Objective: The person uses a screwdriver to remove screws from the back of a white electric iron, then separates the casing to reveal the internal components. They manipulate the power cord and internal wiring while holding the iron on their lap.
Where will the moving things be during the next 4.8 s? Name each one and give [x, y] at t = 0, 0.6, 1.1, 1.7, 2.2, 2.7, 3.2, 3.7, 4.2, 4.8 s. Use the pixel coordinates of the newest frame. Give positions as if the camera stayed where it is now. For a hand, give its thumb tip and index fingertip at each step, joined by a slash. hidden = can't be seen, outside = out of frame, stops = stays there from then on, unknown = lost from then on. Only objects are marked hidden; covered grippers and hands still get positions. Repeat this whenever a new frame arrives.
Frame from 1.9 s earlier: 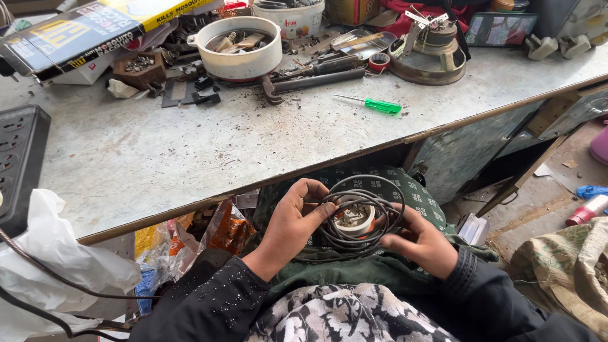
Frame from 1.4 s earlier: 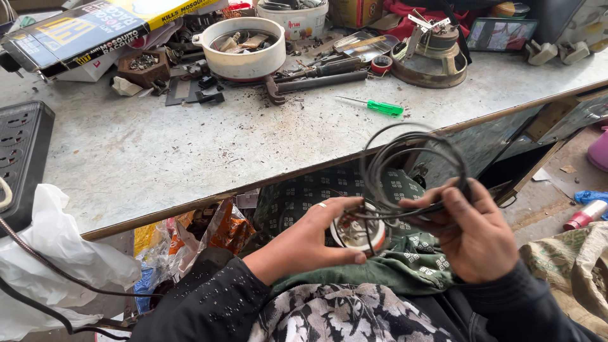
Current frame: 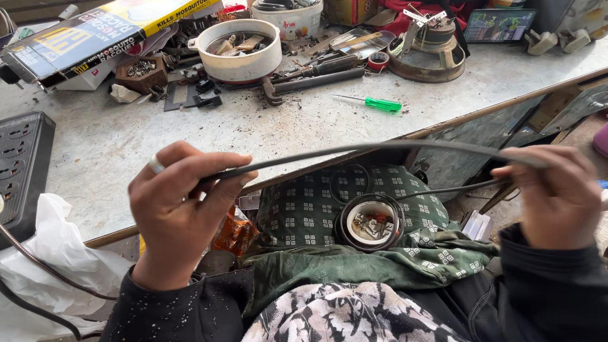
grey power cord: [380, 146] [340, 141] [297, 190] [362, 195] [220, 202] [371, 273] [374, 263] [289, 194] [388, 255] [294, 202]
left hand: [250, 177]/[242, 160] [288, 179]/[306, 176] [299, 192]/[302, 188] [346, 238]/[376, 231] [230, 203]/[193, 133] [272, 259]/[364, 223] [361, 283]/[341, 261] [306, 235]/[260, 147] [376, 301]/[365, 315] [343, 278]/[283, 182]
right hand: [515, 166]/[510, 160] [475, 161]/[475, 149] [424, 238]/[414, 215] [408, 248]/[418, 203] [359, 305]/[336, 284] [410, 241]/[395, 231] [403, 266]/[395, 245] [353, 271]/[342, 248] [403, 233]/[402, 220] [408, 250]/[393, 232]

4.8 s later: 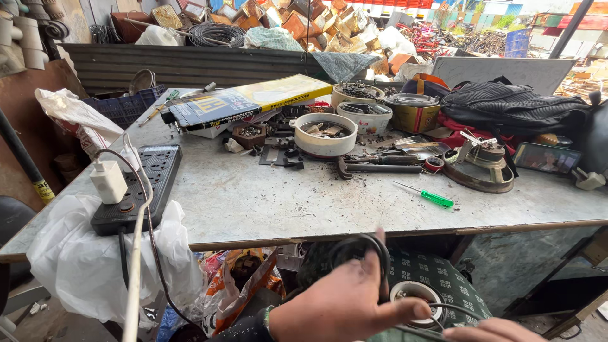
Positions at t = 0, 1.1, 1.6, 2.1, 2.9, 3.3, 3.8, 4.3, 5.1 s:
grey power cord: [363, 256] [391, 259] [430, 323] [332, 218] [359, 235] [377, 256] [413, 318] [291, 215] [348, 234]
left hand: [416, 308]/[370, 232] [365, 266]/[408, 260] [415, 341]/[396, 318] [374, 225]/[351, 186] [398, 262]/[378, 209] [374, 258]/[403, 286] outside [251, 207]/[289, 175] [409, 278]/[388, 248]
right hand: [458, 340]/[443, 318] [418, 309]/[409, 294] [444, 304]/[436, 290] [402, 331]/[390, 303] [410, 310]/[402, 288] [435, 295]/[426, 278] [451, 336]/[448, 314] [405, 315]/[391, 294] outside/[395, 341]

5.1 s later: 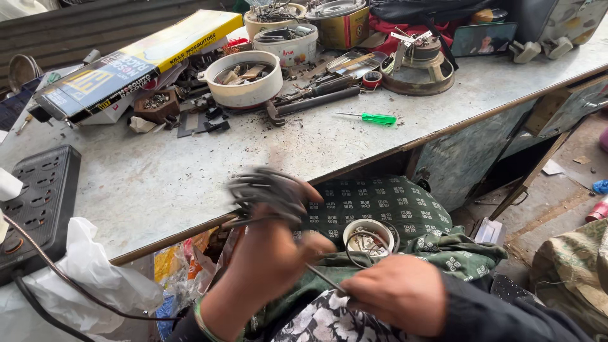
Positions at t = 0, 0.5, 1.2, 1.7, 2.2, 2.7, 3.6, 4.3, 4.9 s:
round white and orange plastic casing: [368, 241] [368, 241] [368, 241] [368, 241] [368, 241] [368, 241] [365, 246] [406, 227] [423, 239]
grey power cord: [269, 197] [205, 192] [249, 193] [322, 253] [331, 242] [282, 198] [316, 234] [337, 223] [343, 236]
left hand: [337, 234]/[313, 202] [150, 193]/[209, 137] [230, 178]/[263, 152] [301, 274]/[344, 285] [368, 277]/[358, 285] [292, 205]/[286, 150] [341, 267]/[322, 257] [367, 261]/[361, 239] [379, 273]/[373, 265]
right hand: [358, 303]/[348, 288] [351, 269]/[339, 259] [355, 258]/[341, 245] [369, 243]/[361, 238] [372, 281]/[369, 261] [358, 254]/[343, 236] [380, 244]/[381, 226] [440, 215]/[431, 190] [458, 218]/[465, 191]

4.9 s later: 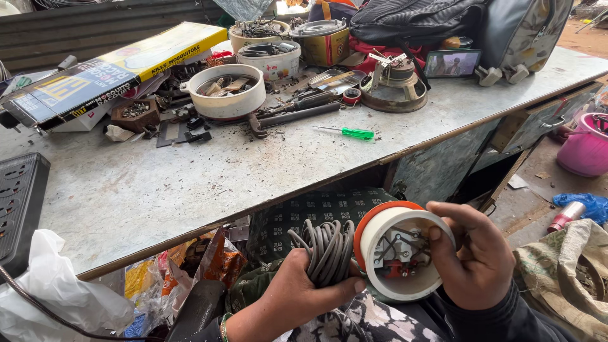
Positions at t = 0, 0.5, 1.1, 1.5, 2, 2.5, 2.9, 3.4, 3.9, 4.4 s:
round white and orange plastic casing: [402, 252] [388, 254] [351, 293] [314, 281] [292, 262] [291, 259] [316, 272] [315, 273] [314, 274] [318, 281]
grey power cord: [326, 251] [319, 252] [296, 269] [291, 276] [288, 271] [293, 270] [300, 277] [297, 274] [294, 271] [298, 274]
green-handled screwdriver: [350, 132] [350, 132] [350, 132] [350, 132] [339, 134] [373, 240] [406, 273] [380, 278] [377, 278] [377, 274]
left hand: [361, 287]/[356, 280] [352, 279]/[346, 273] [332, 296]/[315, 285] [329, 303]/[327, 294] [325, 293]/[317, 295] [323, 286]/[323, 280] [331, 293]/[333, 287] [326, 283]/[326, 287] [325, 274]/[328, 283] [323, 272]/[330, 282]
right hand: [435, 231]/[439, 205] [422, 233]/[417, 209] [370, 273]/[359, 253] [348, 266]/[341, 250] [352, 141]/[349, 129] [391, 246]/[383, 234] [419, 282]/[414, 267] [394, 289]/[390, 278] [390, 290]/[385, 273] [393, 285]/[387, 267]

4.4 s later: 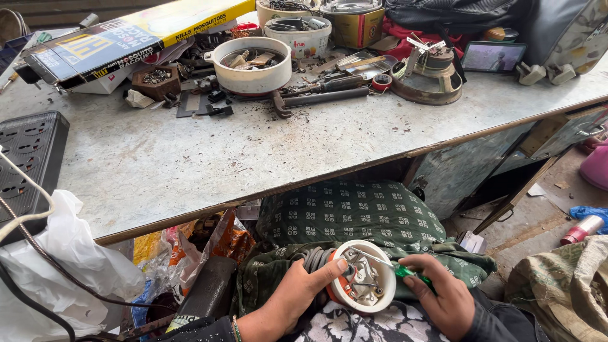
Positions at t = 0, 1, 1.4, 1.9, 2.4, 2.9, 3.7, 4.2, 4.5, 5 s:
round white and orange plastic casing: [362, 276] [362, 260] [359, 260] [348, 274] [374, 320] [376, 328] [360, 279] [359, 296] [356, 297] [337, 261]
grey power cord: [316, 260] [307, 260] [307, 261] [298, 256] [331, 271] [333, 278] [306, 249] [318, 259] [318, 259] [293, 237]
green-handled screwdriver: [397, 269] [374, 262] [375, 263] [388, 259] [395, 287] [369, 284] [405, 273] [387, 279] [384, 281] [419, 248]
left hand: [343, 261]/[347, 272] [348, 278]/[341, 277] [348, 279]/[337, 288] [337, 279]/[330, 274] [349, 321]/[345, 303] [349, 321]/[344, 317] [339, 278]/[329, 263] [338, 291]/[341, 282] [334, 286]/[339, 274] [319, 255]/[321, 256]
right hand: [411, 282]/[407, 262] [398, 290]/[384, 264] [388, 276]/[381, 256] [388, 270]/[390, 252] [390, 258]/[400, 268] [343, 251]/[359, 270] [413, 284]/[408, 268] [396, 284]/[393, 278] [395, 283]/[387, 283] [422, 252]/[425, 250]

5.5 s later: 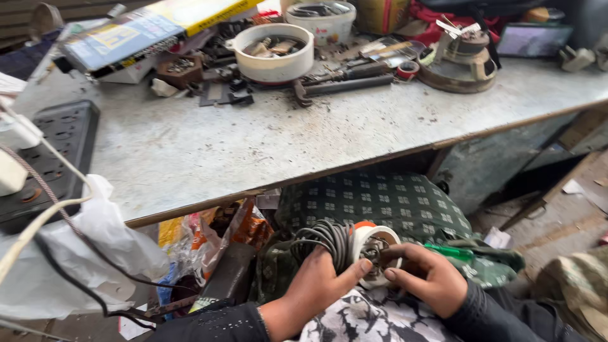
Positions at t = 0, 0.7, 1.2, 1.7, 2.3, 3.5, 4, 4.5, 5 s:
grey power cord: [325, 241] [333, 246] [335, 240] [338, 233] [334, 232] [336, 234] [338, 235] stops
left hand: [366, 265]/[344, 270] [377, 280]/[338, 273] [371, 259]/[333, 264] [361, 242]/[341, 244] [356, 238]/[342, 251] [370, 248]/[345, 261] [372, 246]/[343, 271] [372, 246]/[344, 270] [372, 246]/[346, 265]
right hand: [389, 275]/[382, 255] [375, 292]/[385, 279] [371, 279]/[384, 276] [372, 277]/[379, 277] [369, 269]/[374, 249] [390, 251]/[387, 240] [382, 262]/[379, 251] [377, 267]/[377, 257] [388, 262]/[383, 253]

